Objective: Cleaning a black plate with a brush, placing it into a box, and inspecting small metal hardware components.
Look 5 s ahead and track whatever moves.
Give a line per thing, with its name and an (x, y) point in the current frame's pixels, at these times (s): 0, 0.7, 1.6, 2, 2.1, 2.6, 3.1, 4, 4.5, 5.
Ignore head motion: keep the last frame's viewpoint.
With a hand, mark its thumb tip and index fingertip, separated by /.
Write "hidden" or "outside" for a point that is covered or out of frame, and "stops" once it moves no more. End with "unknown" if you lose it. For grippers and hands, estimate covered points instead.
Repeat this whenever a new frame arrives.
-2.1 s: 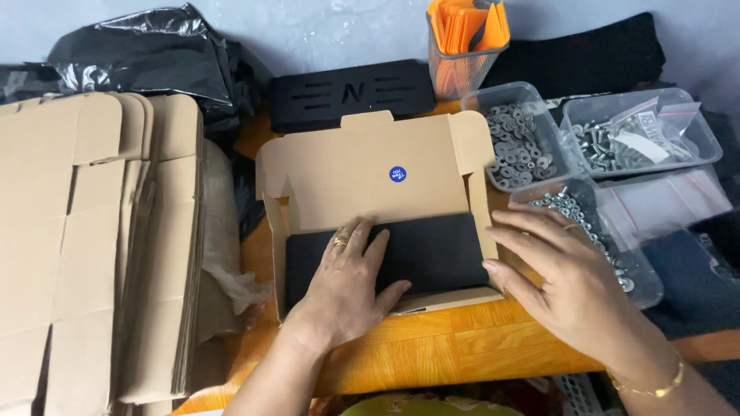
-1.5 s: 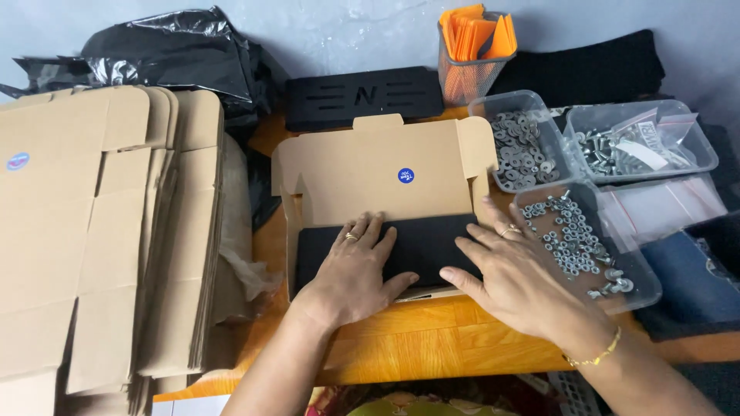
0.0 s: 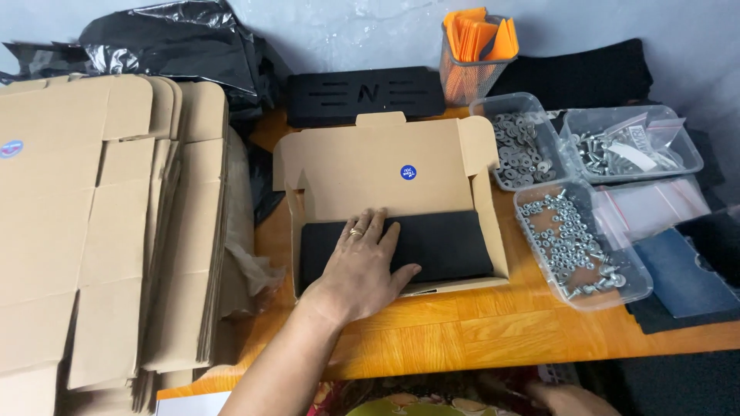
small silver bolt: hidden hidden hidden hidden hidden hidden (621, 113) (430, 209) (416, 195) (415, 195)
left hand: (418, 266)/(397, 223) (416, 267)/(399, 227) (425, 211)/(418, 176) (422, 207)/(416, 183) (420, 208)/(414, 183) (419, 210)/(415, 187) (422, 208)/(418, 187) (426, 213)/(426, 206) (411, 198)/(413, 195) (412, 197)/(412, 194)
right hand: outside/(529, 413) (522, 324)/(519, 278) (614, 164)/(604, 171) (593, 156)/(596, 159) (597, 154)/(601, 158) (604, 162)/(605, 170) (605, 115)/(590, 115) (451, 218)/(436, 197) (524, 173)/(531, 172) (534, 166)/(535, 168)

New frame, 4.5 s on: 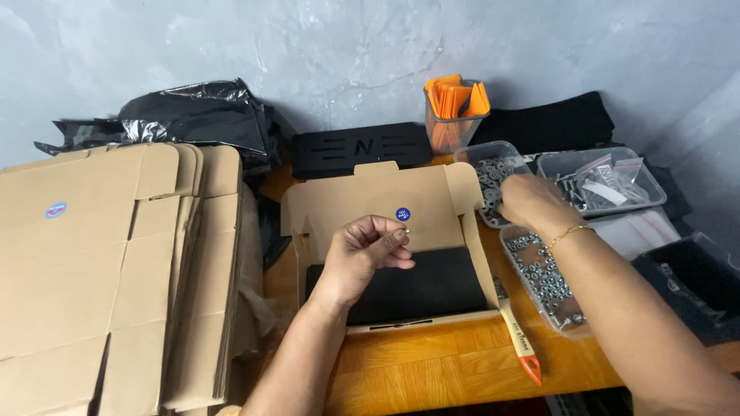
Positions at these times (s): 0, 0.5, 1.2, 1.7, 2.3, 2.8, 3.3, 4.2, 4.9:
small silver bolt: (406, 231) (405, 231) (408, 233) (414, 243) (418, 244) (418, 246) (418, 249) (397, 240) (401, 236)
flat metal washer: hidden hidden (455, 232) (419, 242) (422, 245) (421, 244) (419, 249) (397, 240) (403, 236)
left hand: (402, 234)/(404, 231) (402, 233)/(403, 230) (405, 236)/(405, 231) (414, 245)/(415, 238) (418, 248)/(419, 239) (418, 248)/(421, 241) (418, 250)/(423, 235) (390, 239)/(406, 239) (402, 241)/(407, 234)
right hand: (505, 208)/(512, 207) (514, 202)/(516, 203) (462, 237)/(451, 218) (427, 246)/(419, 234) (427, 244)/(421, 235) (425, 247)/(423, 240) (422, 249)/(421, 241) (534, 286)/(528, 264) (543, 279)/(533, 267)

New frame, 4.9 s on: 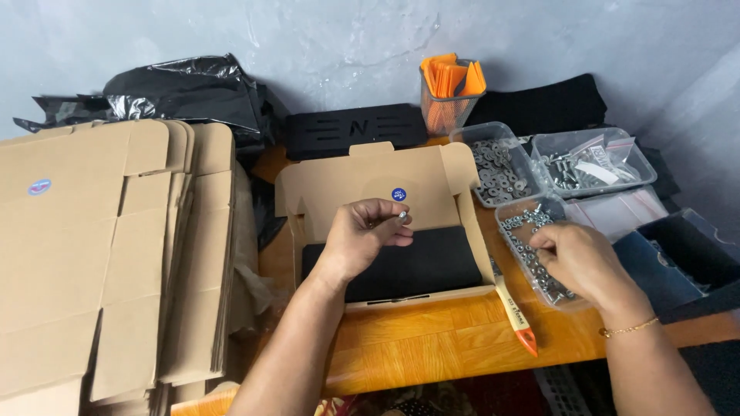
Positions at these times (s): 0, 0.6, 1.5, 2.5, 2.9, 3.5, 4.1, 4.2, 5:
small silver bolt: (401, 216) (408, 222) (407, 231) (414, 230) (410, 231) (416, 235) (417, 231) (417, 232) (420, 241)
flat metal washer: (402, 216) (408, 222) hidden hidden hidden (416, 235) (417, 232) (417, 232) hidden
small hex nut: (533, 244) (448, 229) hidden hidden hidden (418, 235) (420, 232) (420, 231) (423, 240)
left hand: (402, 221)/(407, 214) (408, 228)/(414, 220) (413, 236)/(418, 227) (418, 239)/(422, 227) (418, 241)/(423, 227) (419, 243)/(422, 228) (417, 242)/(421, 229) (419, 243)/(423, 229) (421, 248)/(425, 234)
right hand: (540, 259)/(529, 248) (453, 230)/(444, 224) (412, 229)/(402, 231) (416, 234)/(417, 227) (413, 232)/(423, 231) (421, 235)/(413, 231) (417, 236)/(423, 228) (418, 238)/(415, 228) (422, 246)/(417, 236)

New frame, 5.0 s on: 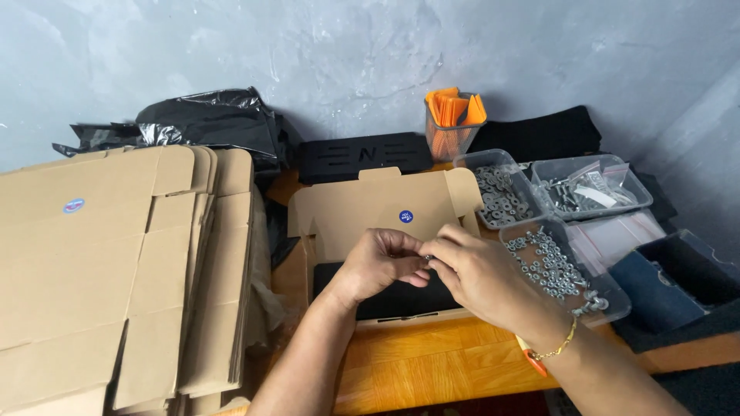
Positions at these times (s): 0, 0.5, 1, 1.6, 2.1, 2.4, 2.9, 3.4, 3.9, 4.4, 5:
small silver bolt: (427, 259) (423, 261) (425, 261) (420, 258) (415, 247) (410, 242) stops
flat metal washer: hidden hidden (425, 261) (420, 253) (415, 247) (414, 245) stops
small hex nut: (430, 258) (429, 259) (427, 260) (422, 253) (419, 247) (417, 245) stops
left hand: (428, 266)/(431, 252) (428, 270)/(432, 256) (427, 271)/(432, 256) (426, 271)/(432, 256) (420, 258)/(423, 242) (418, 253)/(421, 236) (415, 252)/(416, 235) (414, 250)/(416, 238) (411, 249)/(413, 237) stops
right hand: (429, 263)/(424, 253) (429, 261)/(435, 260) (428, 268)/(428, 261) (427, 264)/(427, 258) (422, 251)/(423, 246) (414, 243)/(417, 237) (414, 247)/(413, 237) (416, 247)/(409, 239) (414, 247)/(415, 243) stops

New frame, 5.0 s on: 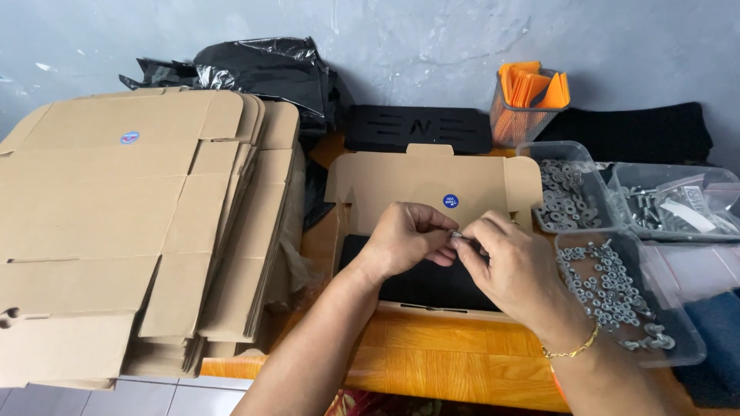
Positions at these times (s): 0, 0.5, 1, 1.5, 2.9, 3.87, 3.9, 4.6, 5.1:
small silver bolt: (454, 235) (452, 239) (451, 236) (452, 242) (450, 241) (450, 243) (450, 243) (450, 261) (450, 272)
left hand: (451, 238)/(456, 229) (447, 239)/(454, 231) (446, 239)/(453, 233) (447, 241)/(453, 234) (444, 241)/(451, 235) (443, 242)/(452, 236) (443, 242)/(452, 236) (439, 228)/(444, 224) (440, 223)/(444, 220)
right hand: (460, 240)/(461, 235) (454, 246)/(454, 237) (450, 245)/(457, 237) (454, 248)/(459, 242) (452, 246)/(460, 245) (454, 250)/(457, 243) (454, 250)/(457, 243) (450, 273)/(453, 268) (458, 276)/(458, 262)

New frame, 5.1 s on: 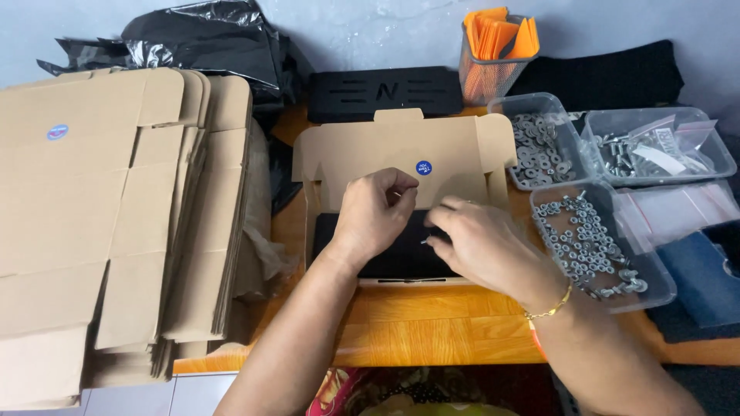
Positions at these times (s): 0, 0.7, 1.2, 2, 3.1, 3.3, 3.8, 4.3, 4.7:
left hand: (410, 193)/(414, 188) (416, 190)/(422, 185) (420, 197)/(425, 192) (421, 200)/(426, 193) (423, 189)/(427, 191) stops
right hand: (433, 244)/(432, 231) (654, 144)/(661, 125) (628, 153)/(630, 158) (626, 153)/(631, 161) (477, 158)/(474, 146) (550, 150)/(552, 153) (529, 169)/(541, 172) (536, 164)/(536, 168) (545, 150)/(544, 146)

